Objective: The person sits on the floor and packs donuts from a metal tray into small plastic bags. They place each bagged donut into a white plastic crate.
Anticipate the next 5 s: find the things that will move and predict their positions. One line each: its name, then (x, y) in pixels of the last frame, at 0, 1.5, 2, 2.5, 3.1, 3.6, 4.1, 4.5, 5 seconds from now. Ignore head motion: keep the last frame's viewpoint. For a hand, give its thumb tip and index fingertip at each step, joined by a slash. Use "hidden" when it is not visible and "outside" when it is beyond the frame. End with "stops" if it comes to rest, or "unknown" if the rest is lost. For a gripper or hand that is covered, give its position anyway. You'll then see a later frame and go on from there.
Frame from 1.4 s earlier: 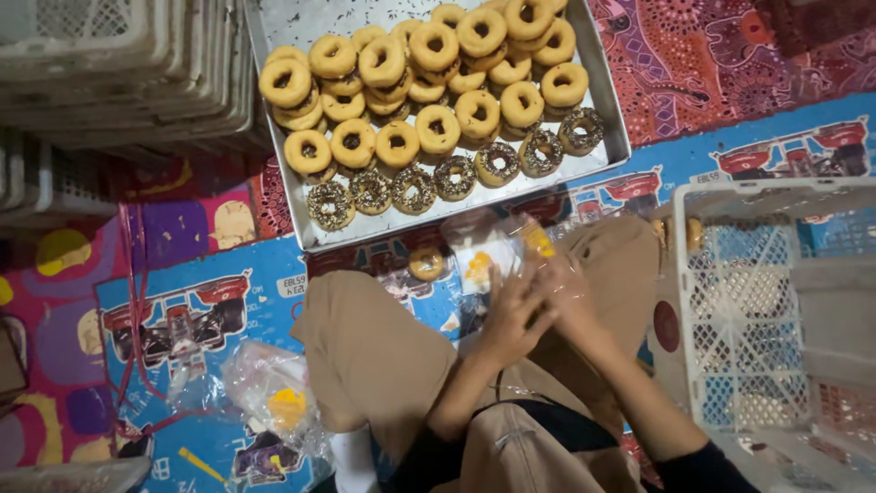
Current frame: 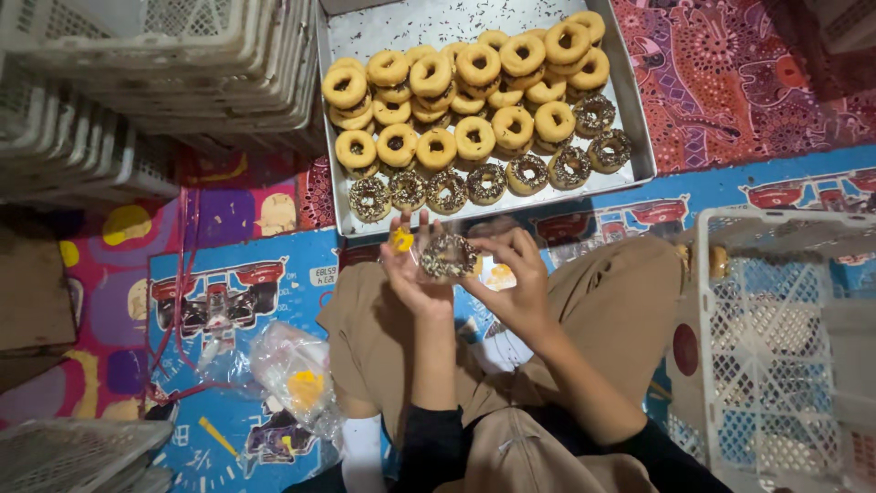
chocolate sprinkle donut: (446, 256) (493, 308) (430, 311) (412, 307) (450, 262) stops
chocolate sprinkle donut: (554, 122) (554, 122) (554, 122) (554, 122) (554, 122) (554, 122) (552, 114) (469, 260) (439, 244)
small clear bag with yellow logo: (407, 244) (492, 303) (427, 303) (412, 310) (450, 261) (448, 252) stops
small clear bag with yellow logo: hidden hidden hidden hidden (498, 268) (506, 233) (399, 251) (418, 249) (434, 245)
left hand: (385, 247)/(396, 220) (487, 297)/(476, 287) (400, 261)/(410, 259) (392, 307)/(387, 311) (450, 263)/(426, 252) (465, 254)/(466, 222) (369, 240)/(386, 233) (390, 242)/(409, 222) (429, 257)/(413, 231)
right hand: (463, 278)/(473, 240) (498, 312)/(496, 298) (519, 295)/(512, 268) (436, 313)/(434, 320) (480, 249)/(490, 250) (496, 291)/(492, 241) (533, 111)/(566, 92) (477, 292)/(494, 256) (448, 274)/(452, 253)

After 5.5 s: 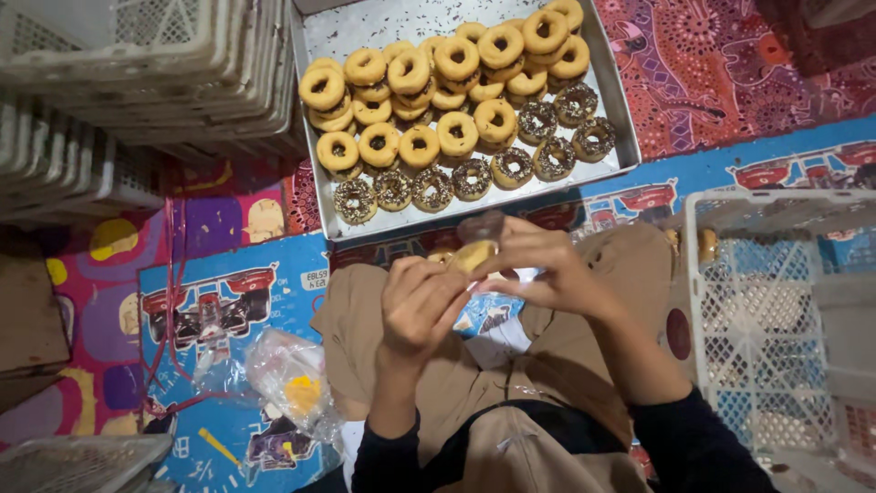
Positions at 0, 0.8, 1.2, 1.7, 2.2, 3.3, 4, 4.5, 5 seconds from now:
bagged donut: hidden hidden hidden hidden hidden (657, 257) (722, 233) (726, 248) (726, 248)
chocolate sprinkle donut: (441, 259) (441, 259) (441, 259) (441, 259) hidden (673, 241) (738, 232) (742, 247) (742, 247)
chocolate sprinkle donut: (474, 257) (416, 286) (404, 328) (401, 310) (448, 255) (689, 226) (752, 230) (759, 246) (759, 246)
small clear bag with yellow logo: (445, 249) (445, 249) (445, 249) (445, 249) hidden (681, 235) (745, 225) (733, 240) (733, 240)
small clear bag with yellow logo: (474, 255) (415, 281) (402, 321) (399, 308) (446, 250) (702, 217) (760, 222) (749, 239) (749, 239)
left hand: (474, 288)/(463, 282) (392, 254)/(390, 254) (382, 289)/(379, 290) (386, 319)/(381, 327) (438, 253)/(427, 254) (541, 338)/(519, 273) (466, 290)/(461, 276) (430, 317)/(428, 305) (519, 259)/(520, 249)
right hand: (490, 281)/(482, 269) (435, 246)/(434, 245) (413, 306)/(416, 295) (421, 304)/(422, 312) (449, 252)/(465, 239) (659, 251)/(684, 231) (764, 200)/(780, 207) (494, 243)/(502, 231) (526, 283)/(513, 264)

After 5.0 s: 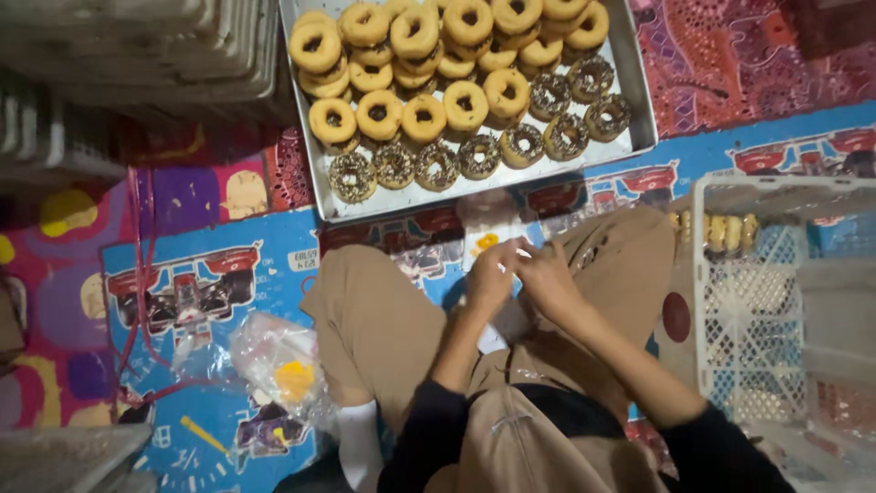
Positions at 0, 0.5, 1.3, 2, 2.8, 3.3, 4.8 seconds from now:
chocolate sprinkle donut: (506, 92) (501, 95) (472, 259) (500, 318) (429, 293) (400, 304) hidden
small clear bag with yellow logo: (512, 263) (372, 252) (419, 247) (503, 318) (436, 291) (398, 296) hidden
left hand: (519, 250)/(520, 239) (339, 248)/(351, 239) (392, 248)/(408, 226) (473, 272)/(476, 262) (420, 282)/(422, 279) (352, 251)/(359, 251) (470, 241)/(456, 228)
right hand: (524, 274)/(510, 254) (488, 133)/(483, 108) (482, 286)/(491, 240) (507, 288)/(502, 271) (527, 251)/(523, 230) (478, 224)/(471, 223) (489, 244)/(484, 232)

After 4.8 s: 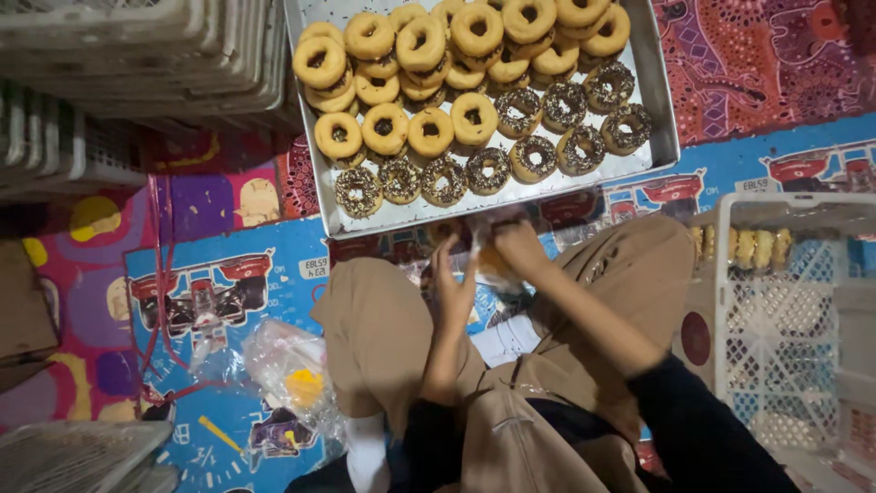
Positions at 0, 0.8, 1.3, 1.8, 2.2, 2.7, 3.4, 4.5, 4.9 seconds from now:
chocolate sprinkle donut: (474, 118) (464, 110) (464, 258) (422, 294) (414, 307) (504, 362) (405, 344) (435, 233) (441, 236)
small clear bag with yellow logo: (490, 257) (376, 276) (385, 249) (398, 279) (410, 303) (501, 352) (405, 340) (435, 233) (441, 236)
small clear bag with yellow logo: hidden hidden hidden hidden hidden hidden (504, 279) (479, 257) (483, 247)
left hand: (478, 254)/(465, 240) (338, 269)/(345, 263) (357, 247)/(377, 230) (358, 287)/(364, 236) (413, 301)/(387, 246) (480, 340)/(467, 340) (384, 324)/(384, 326) (425, 244)/(408, 246) (492, 248)/(493, 246)
right hand: (500, 252)/(495, 240) (444, 98)/(484, 87) (489, 264)/(494, 220) (444, 318)/(440, 277) (460, 312)/(460, 299) (510, 326)/(513, 301) (542, 269)/(535, 242) (483, 240)/(488, 227) (506, 262)/(499, 253)

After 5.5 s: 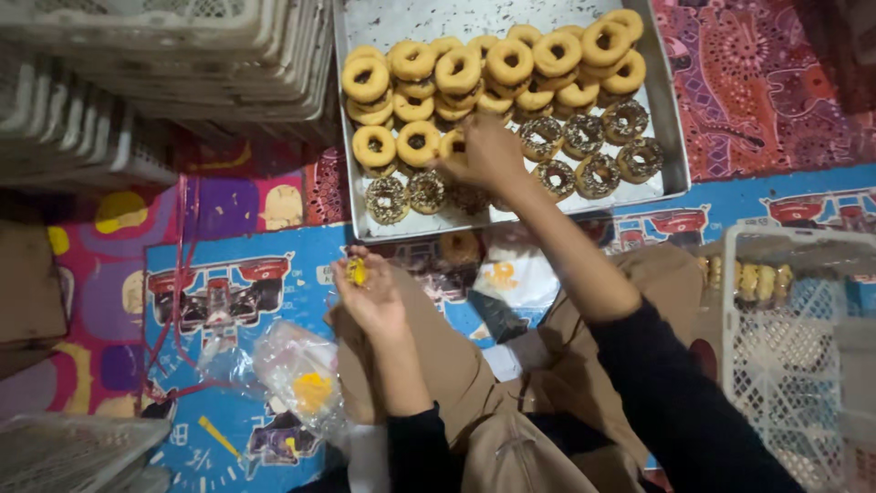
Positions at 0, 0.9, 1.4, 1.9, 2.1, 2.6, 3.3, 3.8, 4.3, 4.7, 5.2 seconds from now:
chocolate sprinkle donut: hidden hidden hidden hidden hidden hidden hidden (433, 345) (494, 341) (868, 271) (826, 247)
chocolate sprinkle donut: (458, 246) (458, 246) (458, 246) (458, 246) (458, 246) (458, 246) (444, 290) (432, 324) (500, 321) outside (865, 277)
chocolate sprinkle donut: (456, 147) (421, 252) (531, 338) (506, 309) (450, 320) (425, 323) (450, 266) (428, 308) (491, 306) outside outside
small clear bag with yellow logo: hidden hidden hidden hidden hidden hidden hidden (439, 340) (520, 334) outside (868, 274)
small clear bag with yellow logo: (458, 246) (458, 246) (458, 246) (458, 246) (458, 246) (458, 246) (446, 287) (434, 322) (511, 318) outside outside
small clear bag with yellow logo: (359, 271) (423, 256) (540, 339) (520, 315) (460, 321) (427, 325) (452, 263) (431, 306) (504, 303) outside outside
left hand: (336, 264)/(347, 259) (425, 261)/(418, 219) (505, 296)/(500, 292) (497, 329)/(498, 323) (434, 299)/(433, 298) (406, 324)/(402, 330) (443, 252)/(450, 256) (443, 345)/(393, 295) (475, 353)/(469, 290) (542, 291)/(558, 265) (507, 269)/(517, 258)
right hand: (429, 176)/(462, 152) (467, 287)/(462, 255) (538, 304)/(529, 277) (538, 308)/(531, 300) (563, 283)/(556, 263) (445, 319)/(446, 331) (456, 252)/(472, 246) (438, 353)/(449, 277) (495, 351)/(503, 291) (850, 264)/outside outside

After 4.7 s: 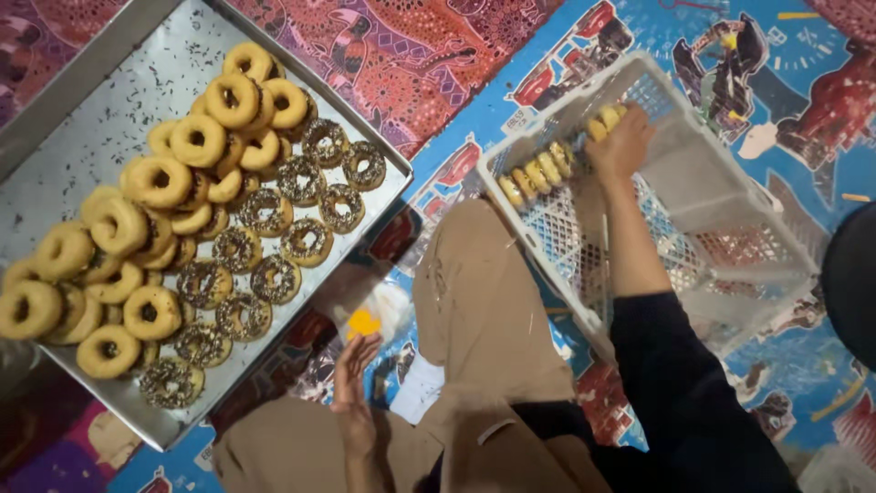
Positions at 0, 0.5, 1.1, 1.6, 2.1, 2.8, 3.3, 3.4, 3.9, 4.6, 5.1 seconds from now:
chocolate sprinkle donut: (598, 130) (564, 132) (573, 168) stops
chocolate sprinkle donut: (610, 119) (599, 138) (586, 159) stops
chocolate sprinkle donut: (621, 111) (612, 130) (600, 151) stops
chocolate sprinkle donut: (152, 314) (152, 314) (152, 314) (152, 314) (152, 314) (161, 294) (260, 319) (315, 356) (319, 374) (260, 417) (314, 393)
small clear bag with yellow logo: (598, 130) (582, 155) (555, 196) hidden hidden hidden hidden hidden hidden hidden hidden
small clear bag with yellow logo: (610, 119) (593, 148) (568, 190) hidden hidden hidden hidden hidden hidden hidden hidden
small clear bag with yellow logo: (621, 111) (604, 142) (580, 185) hidden hidden hidden hidden hidden hidden hidden hidden
small clear bag with yellow logo: (367, 322) (367, 322) (375, 303) (359, 320) (357, 342) (199, 478) (196, 415) (210, 391) (266, 363) (244, 444) (306, 409)
left hand: (333, 403)/(357, 334) (316, 375)/(334, 339) (310, 414)/(326, 389) (362, 363)/(365, 353) (333, 351)/(321, 339) outside (142, 470)/(139, 435) (164, 442)/(158, 407) (226, 407)/(229, 382) outside/(233, 411) (249, 457)/(233, 420)
right hand: (585, 132)/(627, 95) (577, 91)/(593, 75) (354, 287)/(363, 271) (343, 306)/(342, 287) (361, 333)/(352, 334) (148, 347)/(137, 319) (242, 370)/(222, 323) (296, 410)/(283, 358) (310, 439)/(300, 397) (314, 446)/(292, 423) (320, 448)/(308, 443)

